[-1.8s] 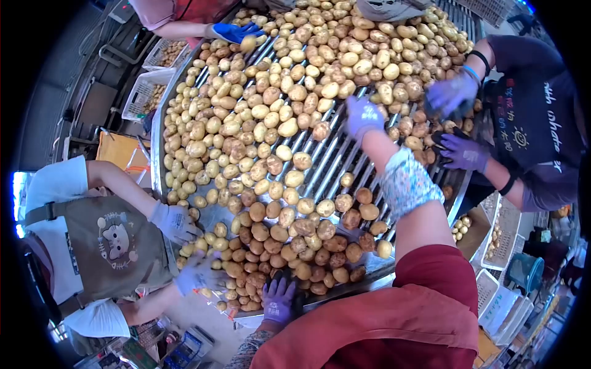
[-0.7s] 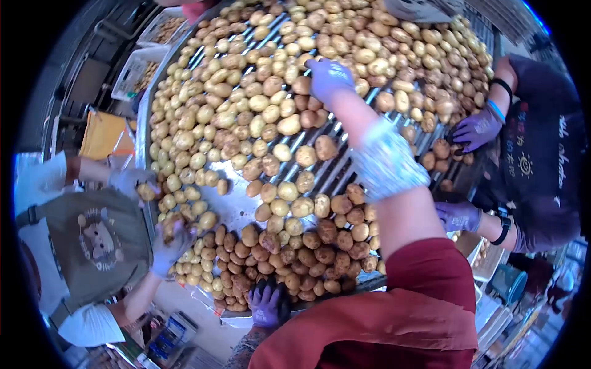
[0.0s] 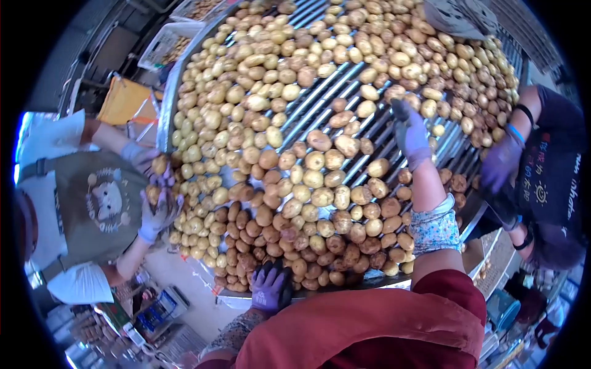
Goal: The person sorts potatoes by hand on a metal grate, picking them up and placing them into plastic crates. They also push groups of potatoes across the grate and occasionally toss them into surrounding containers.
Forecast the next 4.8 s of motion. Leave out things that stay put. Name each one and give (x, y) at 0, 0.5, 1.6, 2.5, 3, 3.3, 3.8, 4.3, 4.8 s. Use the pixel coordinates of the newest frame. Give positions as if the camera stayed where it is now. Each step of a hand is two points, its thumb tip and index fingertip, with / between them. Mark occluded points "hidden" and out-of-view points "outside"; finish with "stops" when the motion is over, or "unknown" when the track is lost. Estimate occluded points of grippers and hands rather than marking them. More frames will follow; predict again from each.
left hand: (289, 287)/(287, 269) (286, 291)/(284, 273) (244, 144)/(243, 130) (372, 345)/(380, 329) (305, 316)/(312, 307) (287, 328)/(295, 319) (252, 319)/(250, 309) (290, 297)/(298, 285) (245, 244)/(245, 226)
right hand: (396, 128)/(388, 103) (331, 225)/(308, 209) (374, 339)/(367, 336) (396, 344)/(392, 337) outside (384, 367)/(384, 364) (403, 297)/(424, 289) (318, 274)/(324, 259) (358, 204)/(360, 182)

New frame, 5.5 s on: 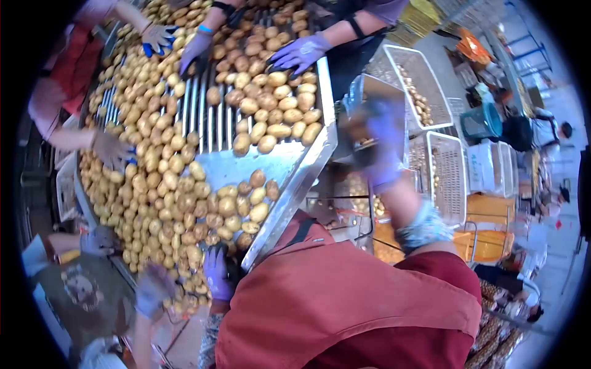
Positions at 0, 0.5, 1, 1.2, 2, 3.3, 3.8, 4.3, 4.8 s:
oblong tan potato: hidden hidden hidden hidden hidden hidden (183, 129) (373, 104) hidden
left hand: (234, 260)/(226, 245) (230, 267)/(226, 252) (230, 270)/(222, 256) (231, 267)/(222, 253) (229, 258)/(224, 241) (220, 264)/(210, 251) (199, 269)/(185, 259) (243, 237)/(241, 217) (225, 261)/(215, 242)
right hand: (355, 137)/(363, 118) (271, 187)/(262, 166) (199, 226)/(187, 221) (248, 201)/(230, 185) (373, 131)/(392, 120) (131, 182)/(116, 177) (173, 128)/(176, 130) (371, 110)/(381, 97) (237, 195)/(229, 173)

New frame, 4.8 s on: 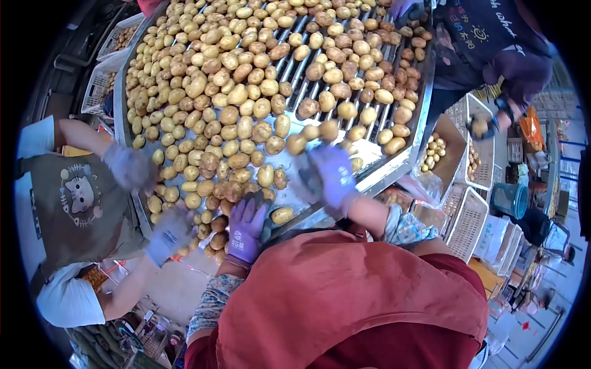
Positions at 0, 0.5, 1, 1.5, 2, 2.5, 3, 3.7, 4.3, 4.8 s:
small tan potato: hidden (304, 151) (518, 170) hidden hidden hidden hidden hidden hidden hidden
left hand: (263, 226)/(263, 204) (283, 223)/(289, 204) (291, 232)/(296, 216) (279, 231)/(276, 214) (287, 219)/(278, 197) (274, 199)/(270, 178) (282, 209)/(264, 187) (282, 187)/(281, 165) (264, 239)/(261, 221) (290, 225)/(291, 204)
right hand: (311, 168)/(312, 144) (309, 158)/(302, 140) (487, 165)/(500, 165) (312, 174)/(305, 153) (351, 82)/(352, 64) (291, 55)/(288, 37) (265, 44)/(263, 33) (288, 106)/(276, 80) (334, 200)/(318, 178) (336, 201)/(327, 183)

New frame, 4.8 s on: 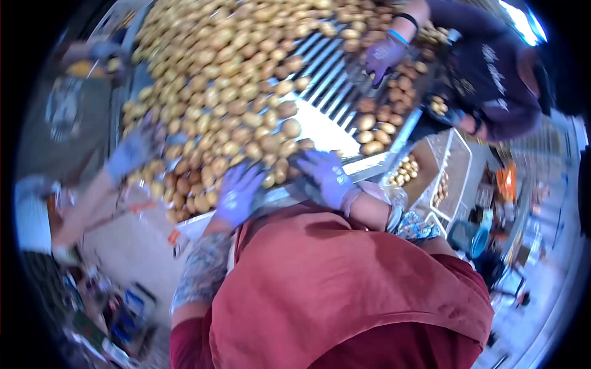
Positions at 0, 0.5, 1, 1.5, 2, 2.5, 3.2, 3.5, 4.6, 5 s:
small golden potato: hidden hidden hidden hidden hidden hidden (252, 164) (245, 161) (435, 182) hidden
left hand: (258, 194)/(264, 173) (258, 183)/(259, 164) (275, 175)/(272, 148) (292, 162)/(299, 146) (246, 172)/(250, 144) (242, 165)/(228, 146) (246, 146)/(257, 145) (258, 151)/(253, 147) (302, 194)/(311, 174) (281, 218)/(288, 198)
right hand: (309, 180)/(305, 159) (321, 156)/(317, 131) (309, 107)/(308, 81) (275, 75)/(271, 58) (290, 130)/(280, 109) (234, 91)/(228, 85) (298, 82)/(298, 70) (239, 11)/(246, 1) (420, 189)/(439, 180) (412, 209)/(410, 203)

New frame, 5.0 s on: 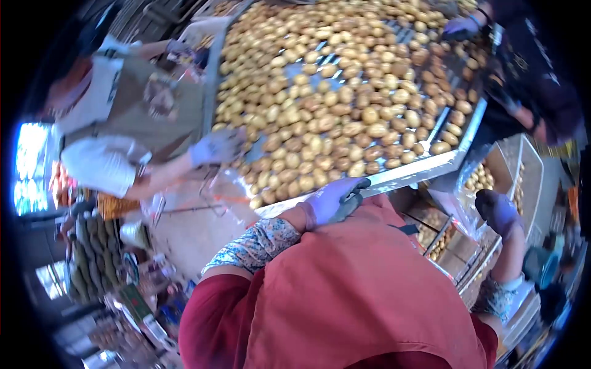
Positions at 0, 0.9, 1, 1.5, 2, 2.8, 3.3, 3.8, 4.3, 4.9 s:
left hand: (356, 201)/(364, 185) (302, 200)/(299, 185) (307, 189)/(304, 170) (314, 194)/(312, 180) (323, 189)/(316, 167) (299, 185)/(304, 162) (276, 83)/(226, 49) (341, 155)/(348, 132) (302, 176)/(303, 156) (336, 185)/(345, 170)
right hand: (481, 204)/(480, 199) (396, 138)/(394, 121) (396, 150)/(401, 130) (390, 158)/(398, 135) (366, 169)/(373, 149) (376, 158)/(377, 132) (345, 51)/(360, 1) (355, 114)/(356, 93) (373, 160)/(365, 138) (384, 146)/(385, 122)

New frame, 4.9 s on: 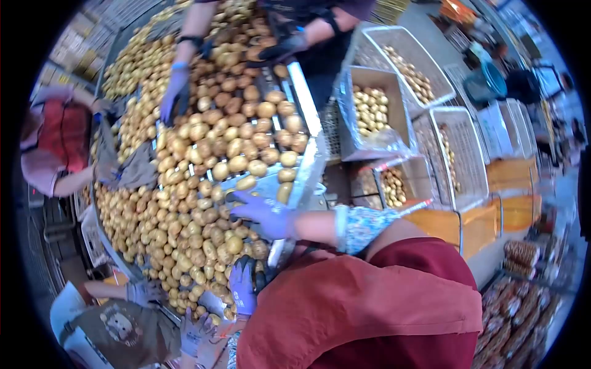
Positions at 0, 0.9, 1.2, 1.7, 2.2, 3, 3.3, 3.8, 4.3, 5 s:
left hand: (258, 275)/(252, 260) (278, 279)/(272, 259) (265, 306)/(253, 294) (247, 306)/(233, 299) (226, 288)/(213, 274) (240, 285)/(230, 272) (242, 280)/(232, 266) (249, 275)/(232, 262) (247, 281)/(233, 268) (226, 281)/(215, 268)
right hand: (251, 219)/(231, 204) (552, 170)/(568, 181) (360, 128)/(363, 106) (265, 230)/(251, 222) (229, 218)/(216, 207) (205, 241)/(204, 231) (197, 254)/(183, 252) (262, 259)/(243, 250) (249, 260)/(235, 257) (207, 159)/(202, 137)

